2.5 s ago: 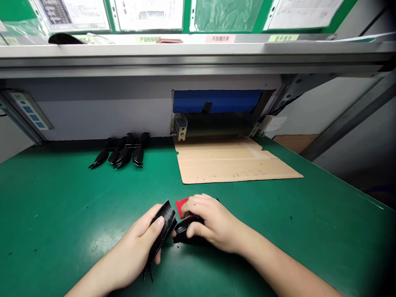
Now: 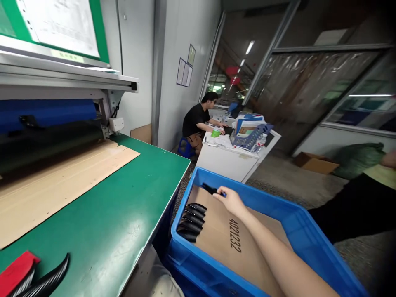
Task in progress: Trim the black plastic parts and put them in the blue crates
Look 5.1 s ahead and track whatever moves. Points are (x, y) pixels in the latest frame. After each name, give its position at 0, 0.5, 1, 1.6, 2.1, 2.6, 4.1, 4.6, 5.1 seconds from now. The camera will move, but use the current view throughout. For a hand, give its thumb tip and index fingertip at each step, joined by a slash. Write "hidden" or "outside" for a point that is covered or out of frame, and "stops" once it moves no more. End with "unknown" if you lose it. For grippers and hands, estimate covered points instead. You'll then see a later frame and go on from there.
blue utility knife: (223, 194) (208, 193) (166, 207) outside outside outside outside outside outside
pair of black plastic shells: (210, 189) (200, 192) hidden hidden hidden hidden hidden hidden hidden
curved black plastic shell: (49, 280) (49, 276) (48, 273) outside outside outside outside hidden outside
right hand: (213, 190)/(220, 194) (204, 195)/(206, 194) (196, 180)/(197, 182) outside outside outside outside outside outside

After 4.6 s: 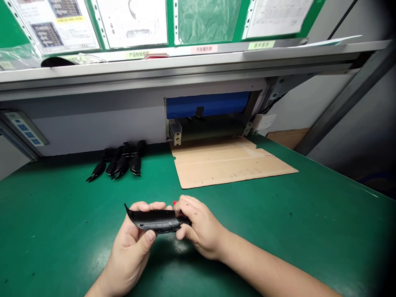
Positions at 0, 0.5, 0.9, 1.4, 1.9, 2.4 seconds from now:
blue utility knife: (203, 208) (194, 213) (213, 196) (184, 205) (207, 202) (211, 202)
curved black plastic shell: (152, 220) (144, 205) (143, 213) (137, 219) (131, 223) (130, 226)
curved black plastic shell: (172, 227) (172, 227) (172, 227) (153, 217) (153, 219) (154, 225)
left hand: (150, 226)/(147, 209) (137, 206)/(140, 194) (157, 215)/(154, 215) (148, 220)/(154, 205) (148, 228)/(149, 205) (149, 233)/(149, 210)
right hand: (181, 238)/(178, 221) (180, 238)/(190, 221) (189, 217)/(186, 220) (177, 232)/(172, 202) (178, 240)/(171, 214) (177, 238)/(186, 228)

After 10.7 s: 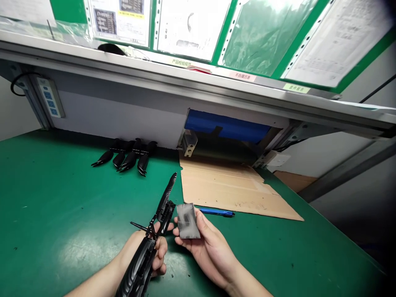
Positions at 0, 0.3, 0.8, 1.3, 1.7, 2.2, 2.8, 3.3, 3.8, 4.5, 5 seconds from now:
red sanding pad: (188, 221) (184, 226) (182, 227) (183, 233) (184, 231) (193, 212) (197, 227) (199, 226) (186, 245) stops
black runner with molded shells: hidden (154, 238) (156, 239) (155, 244) (157, 241) (157, 245) (158, 249) (159, 251) (152, 269) (176, 277) (177, 242)
right hand: (199, 212)/(185, 210) (181, 238)/(181, 220) (177, 244)/(173, 228) (182, 239)/(177, 225) (180, 246)/(175, 232) (199, 220)/(191, 215) (197, 223)/(191, 222) (197, 229)/(189, 226) (201, 235)/(197, 213) (185, 281)/(192, 278) unknown

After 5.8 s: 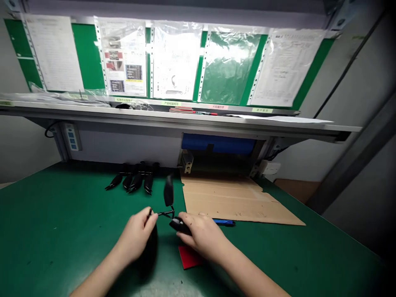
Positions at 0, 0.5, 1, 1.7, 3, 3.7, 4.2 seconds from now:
blue utility knife: (222, 222) (222, 222) (222, 222) (222, 222) (222, 222) (210, 214) (196, 227)
black runner with molded shells: (166, 214) (160, 231) (174, 253) (159, 222) hidden hidden hidden
pair of black plastic shells: hidden hidden hidden (174, 238) (177, 232) (174, 264) (168, 258)
left hand: (157, 212)/(149, 225) (152, 215)/(141, 228) (166, 230)/(159, 246) (171, 227)/(163, 211) (179, 239)/(185, 224) (174, 237)/(182, 233) (175, 240)/(181, 260)
right hand: (180, 235)/(178, 222) (178, 225)/(165, 221) (186, 266)/(189, 267) (181, 250)/(174, 230) (177, 236)/(172, 219) (205, 212)/(205, 216) (197, 226)/(192, 230)

